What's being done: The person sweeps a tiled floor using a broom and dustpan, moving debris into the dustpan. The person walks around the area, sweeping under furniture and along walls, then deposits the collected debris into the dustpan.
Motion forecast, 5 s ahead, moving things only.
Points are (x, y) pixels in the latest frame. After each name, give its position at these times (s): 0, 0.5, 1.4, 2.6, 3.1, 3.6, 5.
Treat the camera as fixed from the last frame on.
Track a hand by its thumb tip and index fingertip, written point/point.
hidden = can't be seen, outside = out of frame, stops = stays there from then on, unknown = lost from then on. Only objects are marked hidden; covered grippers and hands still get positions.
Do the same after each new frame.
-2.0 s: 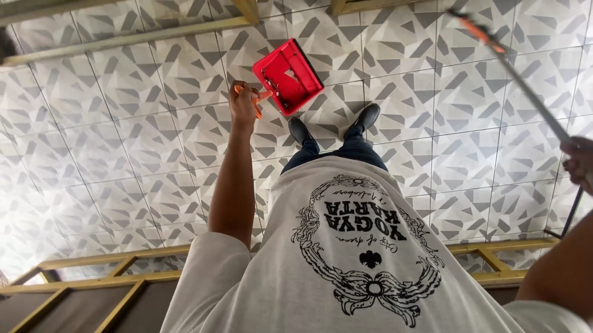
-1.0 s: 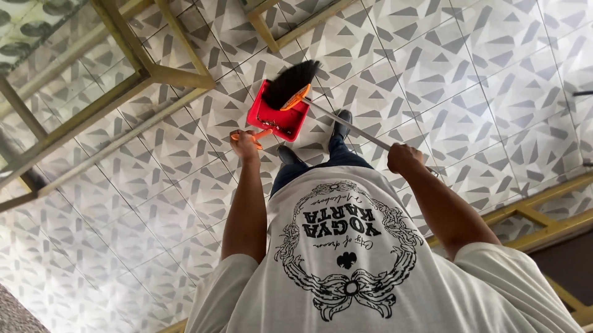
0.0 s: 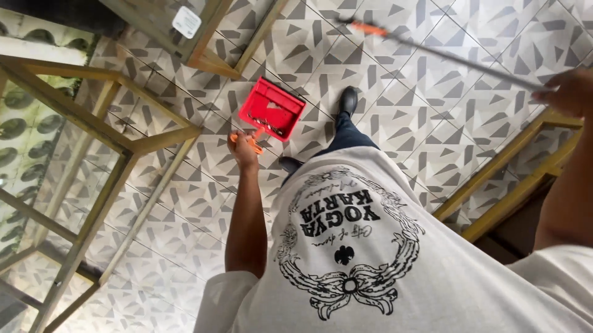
red dustpan with orange handle: (271, 110) (324, 37) (323, 36) (311, 55) (310, 55) (303, 68) (281, 140)
broom with orange head and grey handle: (445, 57) outside (450, 14) outside outside outside (352, 133)
left hand: (243, 134)/(244, 135) (282, 63)/(283, 63) (282, 63)/(280, 62) (281, 99)/(277, 97) (280, 106)/(278, 104) (267, 126)/(260, 124) (249, 170)/(244, 168)
right hand: (532, 93)/(543, 98) (586, 23)/outside (541, 47)/(533, 28) outside outside outside (416, 134)/(411, 127)

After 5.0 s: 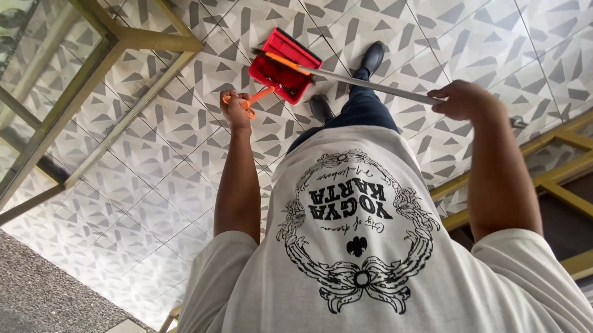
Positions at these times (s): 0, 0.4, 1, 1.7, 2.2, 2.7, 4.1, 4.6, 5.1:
red dustpan with orange handle: (284, 71) (287, 67) (305, 55) outside outside outside outside outside outside
broom with orange head and grey handle: (366, 84) (435, 2) (409, 47) outside outside outside outside outside outside
left hand: (239, 97)/(234, 93) (248, 102)/(244, 100) (256, 83)/(250, 82) (296, 46)/(289, 51) outside outside outside outside outside
right hand: (437, 102)/(433, 93) (498, 43)/(500, 27) (503, 65)/(498, 44) outside outside outside outside outside outside

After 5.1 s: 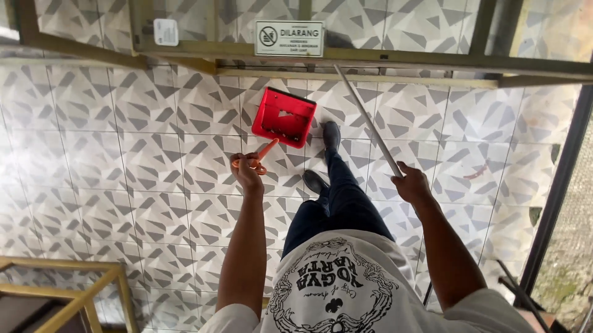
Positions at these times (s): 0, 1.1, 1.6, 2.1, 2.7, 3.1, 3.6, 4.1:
red dustpan with orange handle: (284, 118) (311, 97) (308, 95) (276, 116) (233, 144) (219, 155) (213, 172) (202, 206)
broom with orange head and grey handle: (363, 111) (458, 77) (384, 94) (367, 75) (390, 174) (364, 164) (289, 162) (258, 198)
left hand: (252, 161)/(244, 158) (269, 149)/(260, 146) (270, 150)/(260, 147) (230, 164)/(221, 161) (195, 177)/(191, 172) (188, 184)/(184, 181) (181, 206)/(177, 205) (179, 239)/(174, 238)
right hand: (393, 179)/(398, 165) (450, 134)/(453, 131) (414, 150)/(412, 142) (390, 134)/(390, 126) (414, 242)/(418, 230) (368, 210)/(371, 212) (300, 209)/(310, 197) (303, 220)/(304, 208)

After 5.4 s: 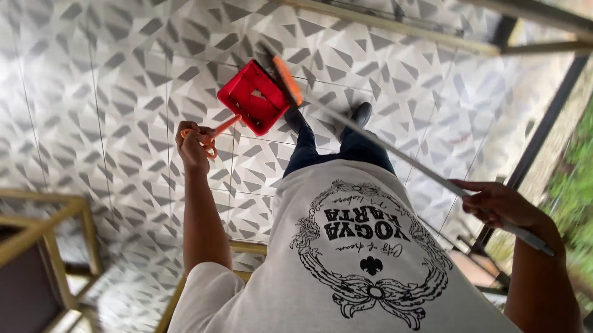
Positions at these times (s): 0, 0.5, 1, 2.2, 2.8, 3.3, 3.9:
red dustpan with orange handle: (254, 99) (400, 65) (497, 90) (502, 79) (553, 80) outside outside
broom with orange head and grey handle: (375, 141) (548, 177) (472, 160) (470, 145) outside (588, 129) outside
left hand: (204, 142)/(200, 134) (345, 80)/(345, 72) (464, 85)/(464, 77) (494, 60)/(497, 51) (519, 70)/(522, 63) (557, 96)/(559, 96) (569, 107)/(571, 101)
right hand: (468, 202)/(451, 181) (526, 215)/(531, 218) (459, 197)/(455, 192) (451, 190)/(445, 185) (592, 195)/(588, 186) (550, 172)/(551, 165) outside

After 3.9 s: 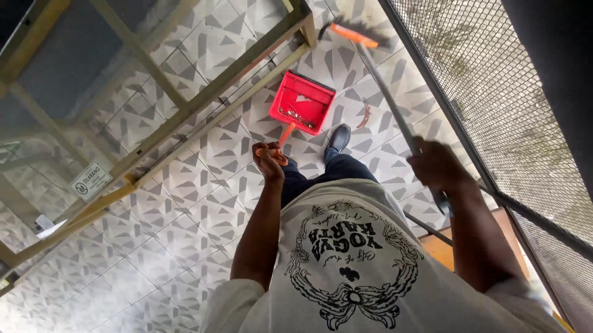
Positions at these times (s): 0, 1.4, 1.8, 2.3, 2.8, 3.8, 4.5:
red dustpan with orange handle: (301, 104) (298, 102) (267, 123) (266, 129) (319, 130) (351, 126) (314, 122)
broom with orange head and grey handle: (386, 93) (348, 145) (371, 135) (321, 203) (428, 217) (400, 166) (366, 157)
left hand: (271, 151)/(265, 148) (266, 136)/(260, 131) (242, 141)/(236, 138) (235, 135)/(230, 132) (274, 135)/(272, 127) (307, 128)/(303, 122) (284, 115)/(281, 108)
right hand: (408, 154)/(405, 149) (376, 212)/(378, 197) (359, 208)/(359, 199) (335, 274)/(342, 256) (397, 240)/(394, 242) (375, 218)/(380, 212) (335, 209)/(340, 206)

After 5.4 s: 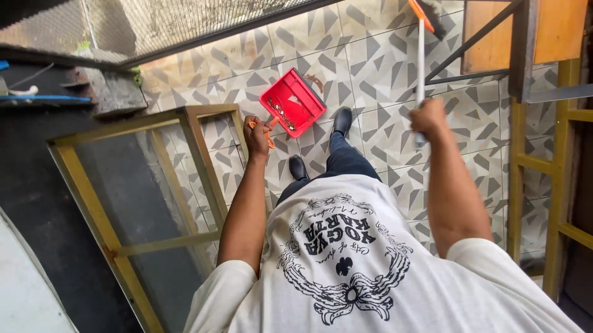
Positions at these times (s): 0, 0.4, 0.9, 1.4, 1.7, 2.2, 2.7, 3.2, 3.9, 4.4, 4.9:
red dustpan with orange handle: (292, 104) (326, 73) (355, 38) (346, 6) outside outside (319, 4) (369, 61) (488, 173) (518, 195) (529, 257)
broom with orange head and grey handle: (421, 61) (393, 107) (447, 77) (431, 48) (389, 62) (379, 59) (327, 85) (403, 184) (451, 275) (477, 287) outside
left hand: (267, 128)/(260, 124) (288, 89)/(281, 81) (304, 51)/(299, 43) (289, 16)/(287, 8) (290, 7)/outside outside (294, 13)/(290, 8) (323, 58)/(324, 50) (458, 138)/(463, 128) (520, 161)/(524, 160) (548, 231)/(551, 234)
right hand: (411, 116)/(413, 111) (432, 167)/(429, 151) (414, 138)/(424, 128) (392, 77)/(404, 76) (349, 118)/(358, 114) (346, 129)/(356, 126) (321, 146)/(325, 141) (388, 253)/(392, 236) (411, 290)/(412, 290) (439, 293)/(433, 296) outside

